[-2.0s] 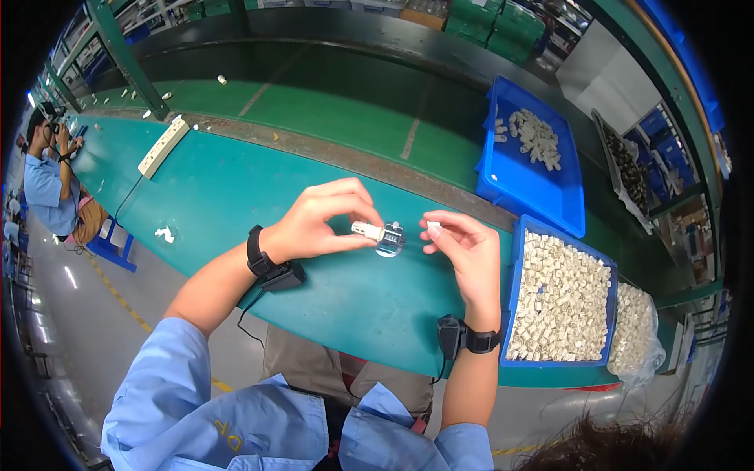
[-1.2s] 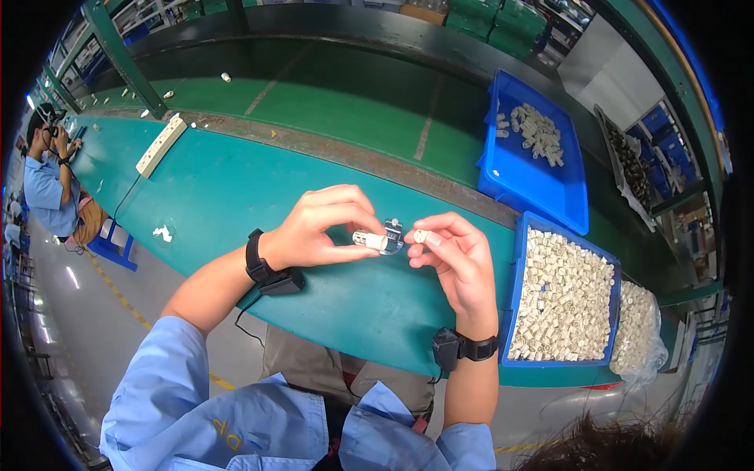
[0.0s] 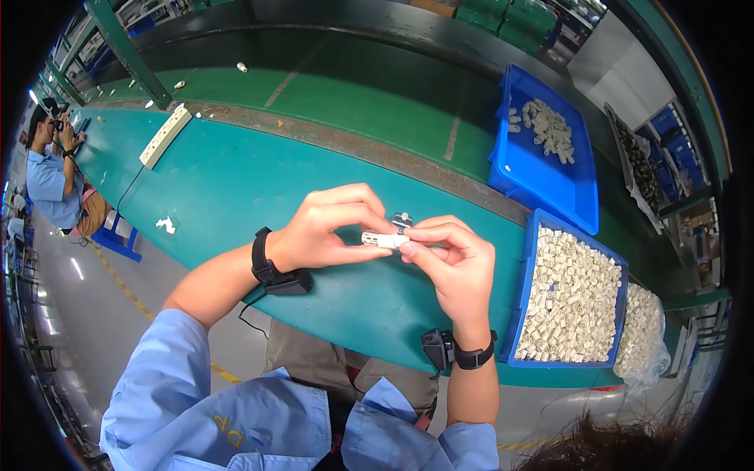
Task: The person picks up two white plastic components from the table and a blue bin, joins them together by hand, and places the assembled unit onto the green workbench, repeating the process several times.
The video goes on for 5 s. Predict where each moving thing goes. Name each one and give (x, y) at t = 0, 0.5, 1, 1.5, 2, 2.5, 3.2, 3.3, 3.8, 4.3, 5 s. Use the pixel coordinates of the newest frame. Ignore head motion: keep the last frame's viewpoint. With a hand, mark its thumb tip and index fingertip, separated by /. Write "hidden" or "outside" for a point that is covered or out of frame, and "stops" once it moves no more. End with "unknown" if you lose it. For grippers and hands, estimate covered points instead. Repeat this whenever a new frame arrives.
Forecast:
white plastic housing: (378, 240) (377, 244) (425, 216) hidden hidden hidden hidden hidden hidden hidden hidden
white plastic housing: (242, 67) (242, 67) (242, 67) (242, 67) (242, 67) (242, 67) hidden hidden hidden hidden (374, 202)
white plastic housing: (179, 85) (179, 85) (179, 85) (179, 85) (179, 85) (179, 85) (179, 85) (187, 90) (244, 127) (343, 194) (343, 191)
left hand: (387, 251)/(391, 231) (386, 254)/(391, 236) (387, 235)/(400, 201) (368, 191)/(378, 175) (365, 185)/(373, 171) (255, 91)/(252, 80) (229, 73)/(231, 70) (212, 76)/(215, 74) (236, 82)/(233, 81) (345, 203)/(356, 192) (371, 217)/(376, 196)
right hand: (406, 246)/(409, 231) (394, 253)/(400, 231) (444, 220)/(442, 208) (429, 201)/(432, 192) (417, 204)/(424, 192) (557, 311)/(569, 297) (559, 316)/(558, 307) (560, 322)/(559, 313) (488, 271)/(485, 262) (464, 242)/(461, 233) (437, 222)/(429, 216)

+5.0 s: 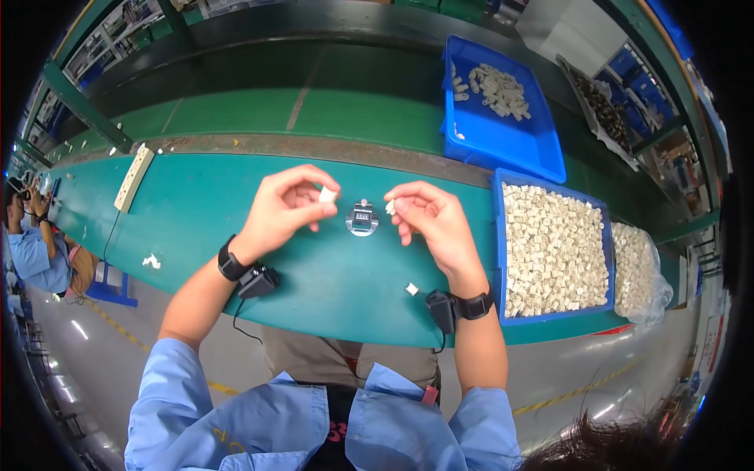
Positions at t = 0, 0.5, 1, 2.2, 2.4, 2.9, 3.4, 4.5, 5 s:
white plastic housing: (328, 195) (339, 235) (338, 236) (325, 240) (324, 237) (328, 234) (326, 238) (462, 98) hidden
small white plastic insert: (390, 207) (382, 225) (375, 227) (349, 241) (348, 240) (352, 234) (352, 238) hidden hidden
left hand: (334, 211)/(335, 190) (345, 255)/(348, 221) (342, 253)/(345, 228) (339, 250)/(331, 234) (338, 247)/(328, 236) (337, 249)/(331, 221) (337, 252)/(329, 227) (333, 235)/(341, 208) (318, 207)/(320, 177)
right hand: (398, 202)/(390, 198) (384, 226)/(376, 215) (379, 227)/(371, 215) (353, 244)/(353, 231) (352, 246)/(351, 230) (358, 237)/(358, 222) (355, 243)/(355, 227) (471, 137)/(470, 131) (366, 195)/(373, 182)

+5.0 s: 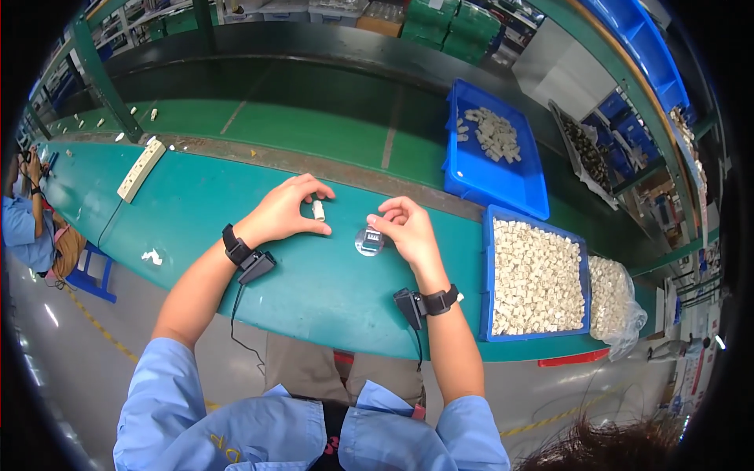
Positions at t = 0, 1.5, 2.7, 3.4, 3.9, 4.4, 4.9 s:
white plastic housing: (318, 210) (337, 254) (342, 268) (341, 267) (340, 269) (340, 270) (343, 257)
small white plastic insert: hidden (375, 245) (358, 254) (353, 255) (352, 257) (350, 257) hidden
left hand: (326, 227)/(330, 198) (338, 242)/(347, 251) (340, 261)/(349, 270) (344, 257)/(348, 270) (342, 259)/(347, 269) (342, 260)/(347, 270) (342, 242)/(352, 250)
right hand: (370, 220)/(376, 209) (376, 251)/(372, 237) (366, 258)/(362, 237) (361, 258)/(366, 233) (361, 258)/(364, 237) (359, 257)/(363, 241) (353, 260)/(352, 239)

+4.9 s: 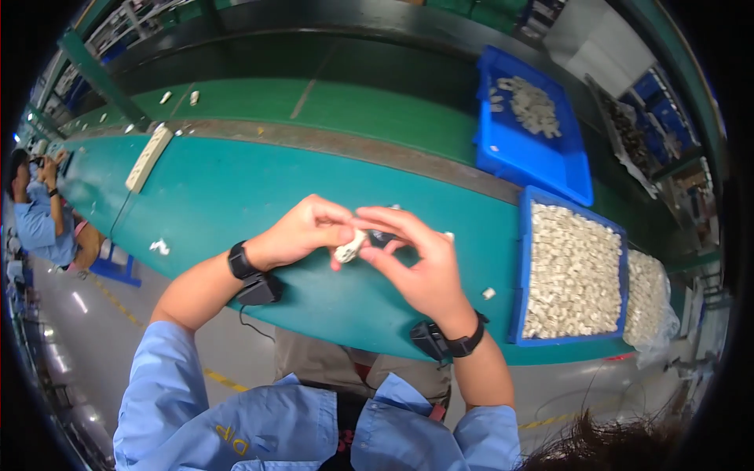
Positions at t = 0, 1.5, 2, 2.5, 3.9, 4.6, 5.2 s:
white plastic housing: (194, 98) (194, 98) hidden hidden (346, 239) (338, 239) (347, 243)
small white plastic insert: (449, 235) (442, 234) hidden hidden (365, 233) (359, 235) hidden
left hand: (350, 228)/(365, 235) (241, 114)/(229, 94) unknown
right hand: (362, 250)/(360, 226) (432, 239)/(445, 231) (428, 200)/(427, 205) (416, 186)/(415, 178) (371, 239)/(372, 225) (368, 244)/(369, 233) (368, 241)/(368, 220)

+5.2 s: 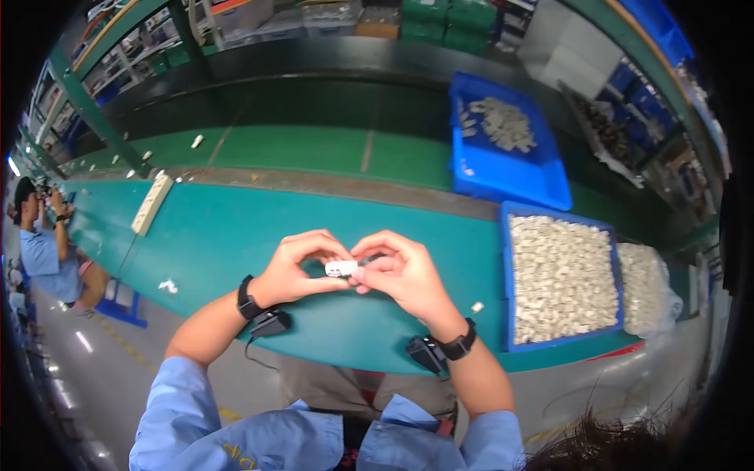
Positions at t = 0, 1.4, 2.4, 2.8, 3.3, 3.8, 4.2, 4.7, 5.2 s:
white plastic housing: (197, 141) (216, 138) (335, 259) (337, 270) (337, 271) (336, 267) (333, 271) (329, 272) (337, 280)
small white plastic insert: (477, 307) (472, 308) (399, 247) (379, 261) (359, 282) (364, 268) (356, 274) (354, 275) hidden
left hand: (347, 283)/(350, 259) (215, 146)/(213, 134) (353, 270)/(358, 241) (355, 282)/(360, 255) (356, 282)/(359, 259) (353, 283)/(352, 252) (354, 289)/(354, 255) (355, 289)/(355, 258) (358, 297)/(355, 270)
right hand: (365, 270)/(364, 251) (472, 312)/(483, 299) (415, 246)/(408, 234) (390, 266)/(388, 252) (365, 289)/(364, 278) (371, 281)/(371, 264) (371, 285)/(370, 266) (372, 287)/(371, 271) (364, 295)/(367, 269)

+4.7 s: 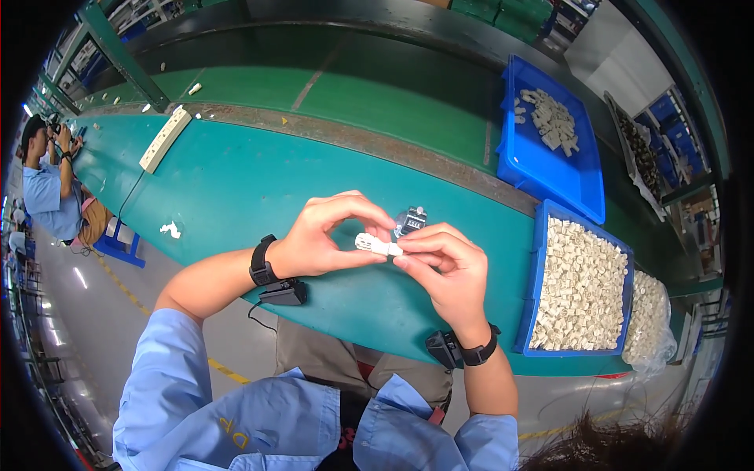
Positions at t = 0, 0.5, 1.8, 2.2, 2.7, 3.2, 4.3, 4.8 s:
white plastic housing: (194, 88) (194, 88) (194, 88) (194, 88) (213, 89) (364, 111) (472, 245) (467, 246)
small white plastic insert: (470, 245) (470, 245) hidden (474, 237) (471, 225) (467, 209) (442, 232) (442, 227)
left hand: (381, 260)/(388, 226) (383, 271)/(387, 240) (382, 225)/(394, 217) (353, 170)/(359, 163) (218, 97)/(213, 88) (342, 123)/(350, 111) (396, 240)/(402, 219) (393, 240)/(401, 220)
right hand: (400, 261)/(403, 244) (390, 269)/(398, 241) (421, 206)/(438, 192) (465, 245)/(476, 235) (462, 224)/(459, 226) (461, 214)/(459, 195) (438, 236)/(437, 219) (439, 240)/(437, 220)

